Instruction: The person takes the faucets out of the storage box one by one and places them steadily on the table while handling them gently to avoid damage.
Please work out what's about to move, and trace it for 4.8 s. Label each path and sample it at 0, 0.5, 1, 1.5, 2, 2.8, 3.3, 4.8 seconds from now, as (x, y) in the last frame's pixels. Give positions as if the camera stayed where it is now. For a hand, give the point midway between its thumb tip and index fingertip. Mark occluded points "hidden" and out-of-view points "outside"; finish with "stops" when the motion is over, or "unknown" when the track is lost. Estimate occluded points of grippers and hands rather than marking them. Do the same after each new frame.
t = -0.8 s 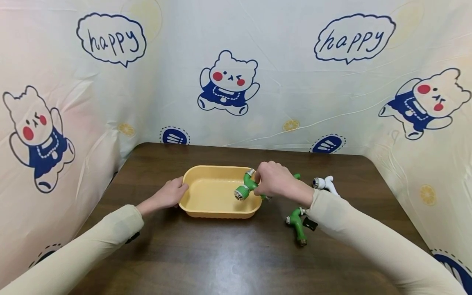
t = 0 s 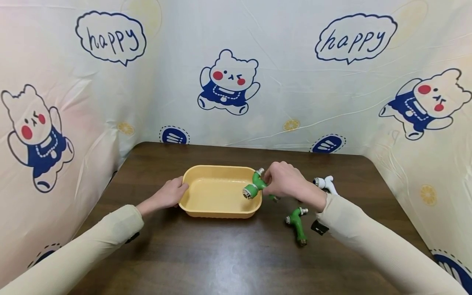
green faucet with wide nozzle: (258, 184) (263, 186) (267, 187) (268, 189) (272, 190) (277, 194) (281, 199) (289, 208)
right hand: (257, 190) (262, 191) (268, 193) (270, 195) (274, 197) (277, 201) (282, 205) (290, 214)

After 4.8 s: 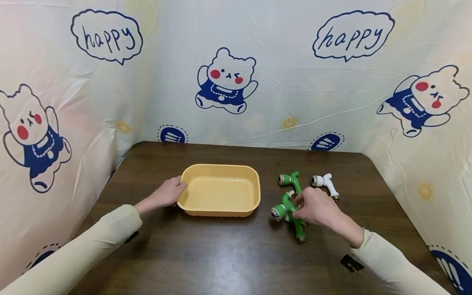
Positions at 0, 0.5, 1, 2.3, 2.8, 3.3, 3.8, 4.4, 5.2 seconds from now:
green faucet with wide nozzle: (288, 207) (292, 210) (294, 211) (303, 212) (307, 212) (311, 213) (316, 214) (322, 216) (328, 218)
right hand: (289, 213) (292, 216) (294, 218) (302, 219) (306, 219) (310, 221) (314, 221) (321, 222) (326, 226)

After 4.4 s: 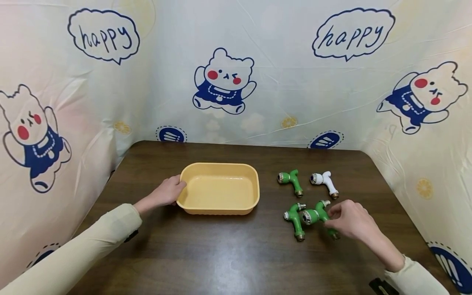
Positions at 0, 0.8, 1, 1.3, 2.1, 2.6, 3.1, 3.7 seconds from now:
green faucet with wide nozzle: (321, 214) (326, 216) (329, 217) (331, 217) (335, 218) stops
right hand: (319, 220) (325, 224) (327, 224) (329, 225) (332, 226) stops

